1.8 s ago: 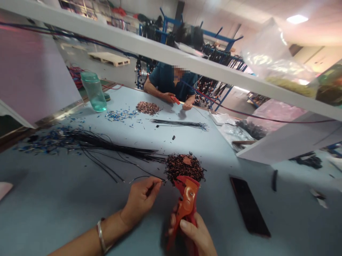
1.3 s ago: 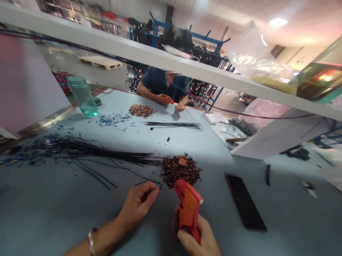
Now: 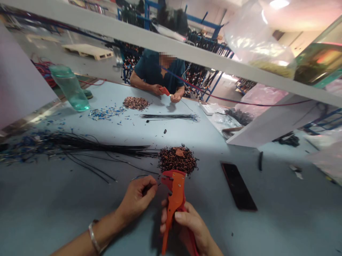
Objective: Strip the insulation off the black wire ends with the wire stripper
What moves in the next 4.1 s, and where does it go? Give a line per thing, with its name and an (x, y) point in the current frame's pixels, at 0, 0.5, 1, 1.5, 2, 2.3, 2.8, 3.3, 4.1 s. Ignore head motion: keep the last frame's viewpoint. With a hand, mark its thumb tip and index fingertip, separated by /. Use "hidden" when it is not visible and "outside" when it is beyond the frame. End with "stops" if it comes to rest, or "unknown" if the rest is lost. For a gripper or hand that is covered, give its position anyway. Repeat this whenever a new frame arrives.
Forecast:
orange and red wire stripper: (175, 203) (177, 202) (167, 204) (167, 202) (168, 199) (168, 198) (167, 204) (177, 203) (163, 210)
thin black wire: (148, 188) (151, 190) (146, 181) hidden hidden hidden hidden (146, 179) (138, 178)
left hand: (156, 186)/(154, 196) (162, 187)/(162, 196) (165, 201)/(164, 204) (166, 197)/(167, 204) (169, 198)/(170, 201) (169, 196)/(170, 200) (157, 182)/(157, 177) (155, 179)/(154, 179) (148, 177)/(147, 175)
right hand: (175, 214)/(164, 204) (169, 216)/(167, 209) (175, 216)/(170, 190) (174, 212)/(168, 192) (177, 211)/(170, 200) (177, 210)/(170, 200) (165, 214)/(165, 197) (174, 221)/(171, 195) (164, 212)/(167, 198)

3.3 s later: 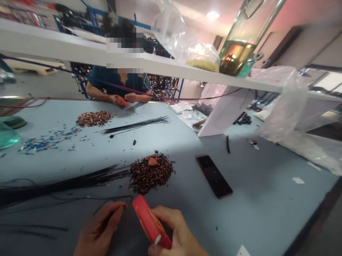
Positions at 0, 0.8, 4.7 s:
orange and red wire stripper: (154, 229) (143, 244) (145, 239)
thin black wire: (111, 215) (100, 219) (147, 211)
left hand: (123, 210)/(125, 208) (114, 211)/(116, 207) (127, 219)/(132, 220)
right hand: outside/(145, 223) (144, 246)/(145, 226) (171, 205)/(167, 209)

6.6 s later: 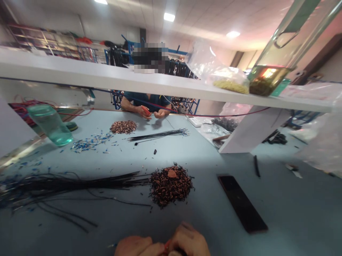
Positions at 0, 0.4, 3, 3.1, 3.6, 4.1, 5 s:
orange and red wire stripper: (166, 250) (166, 250) (166, 250) (166, 250) (166, 250) (166, 250) outside
thin black wire: hidden (155, 236) (142, 240) (144, 245) hidden hidden (133, 223)
right hand: outside/(169, 254) (176, 238)/(173, 243) outside/(162, 251) outside/(164, 248) unknown

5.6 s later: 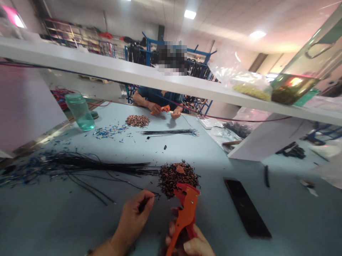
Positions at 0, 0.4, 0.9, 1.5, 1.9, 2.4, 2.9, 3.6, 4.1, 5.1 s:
orange and red wire stripper: (185, 215) (181, 225) (178, 224) (177, 228) (179, 232) (179, 234) (179, 235) (180, 233) (179, 233) (178, 230)
thin black wire: (145, 203) (147, 205) (149, 206) (151, 211) stops
left hand: (153, 198)/(155, 204) (155, 201)/(158, 204) (157, 203)/(160, 208) (159, 208)/(163, 214) (160, 209)/(162, 215) (159, 210)/(162, 216) (158, 212)/(162, 218) (158, 211)/(162, 218) (159, 210)/(162, 216) (158, 209)/(163, 215)
right hand: (187, 251)/(179, 217) outside/(171, 225) outside/(166, 234) outside/(168, 237) outside/(171, 246) outside/(172, 248) outside/(173, 248) outside/(175, 254) (175, 253)/(174, 253) (175, 251)/outside

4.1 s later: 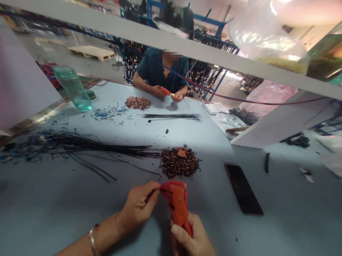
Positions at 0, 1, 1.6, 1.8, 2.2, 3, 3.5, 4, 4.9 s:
orange and red wire stripper: (180, 213) (180, 211) (183, 205) (180, 206) (178, 209) (179, 212) (180, 214) (183, 206) (169, 212)
thin black wire: (151, 193) (152, 192) (149, 188) (149, 189) (152, 189) (152, 190) (151, 192) (150, 189) (146, 187)
right hand: (174, 226)/(172, 224) (173, 224)/(172, 228) (180, 224)/(173, 210) (178, 226)/(170, 213) (176, 233)/(167, 219) (174, 228)/(172, 222) (173, 224)/(172, 229) (179, 225)/(173, 213) (177, 216)/(173, 193)

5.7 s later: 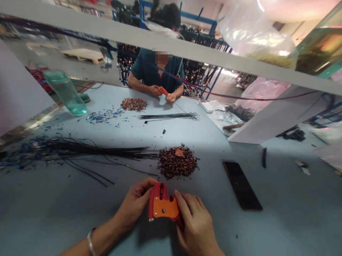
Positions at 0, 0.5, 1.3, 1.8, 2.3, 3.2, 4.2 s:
orange and red wire stripper: (170, 209) (170, 210) (166, 210) (167, 210) (166, 214) (176, 195) (165, 203)
left hand: (160, 187)/(160, 192) (163, 188)/(160, 193) (167, 204)/(161, 206) (168, 207)/(165, 209) (164, 201)/(162, 198) (159, 187)/(154, 197) (166, 201)/(165, 202)
right hand: (180, 215)/(175, 192) (180, 209)/(176, 191) (176, 211)/(172, 191) (176, 215)/(172, 192) (174, 217)/(169, 192) (174, 225)/(166, 200) (175, 218)/(170, 189)

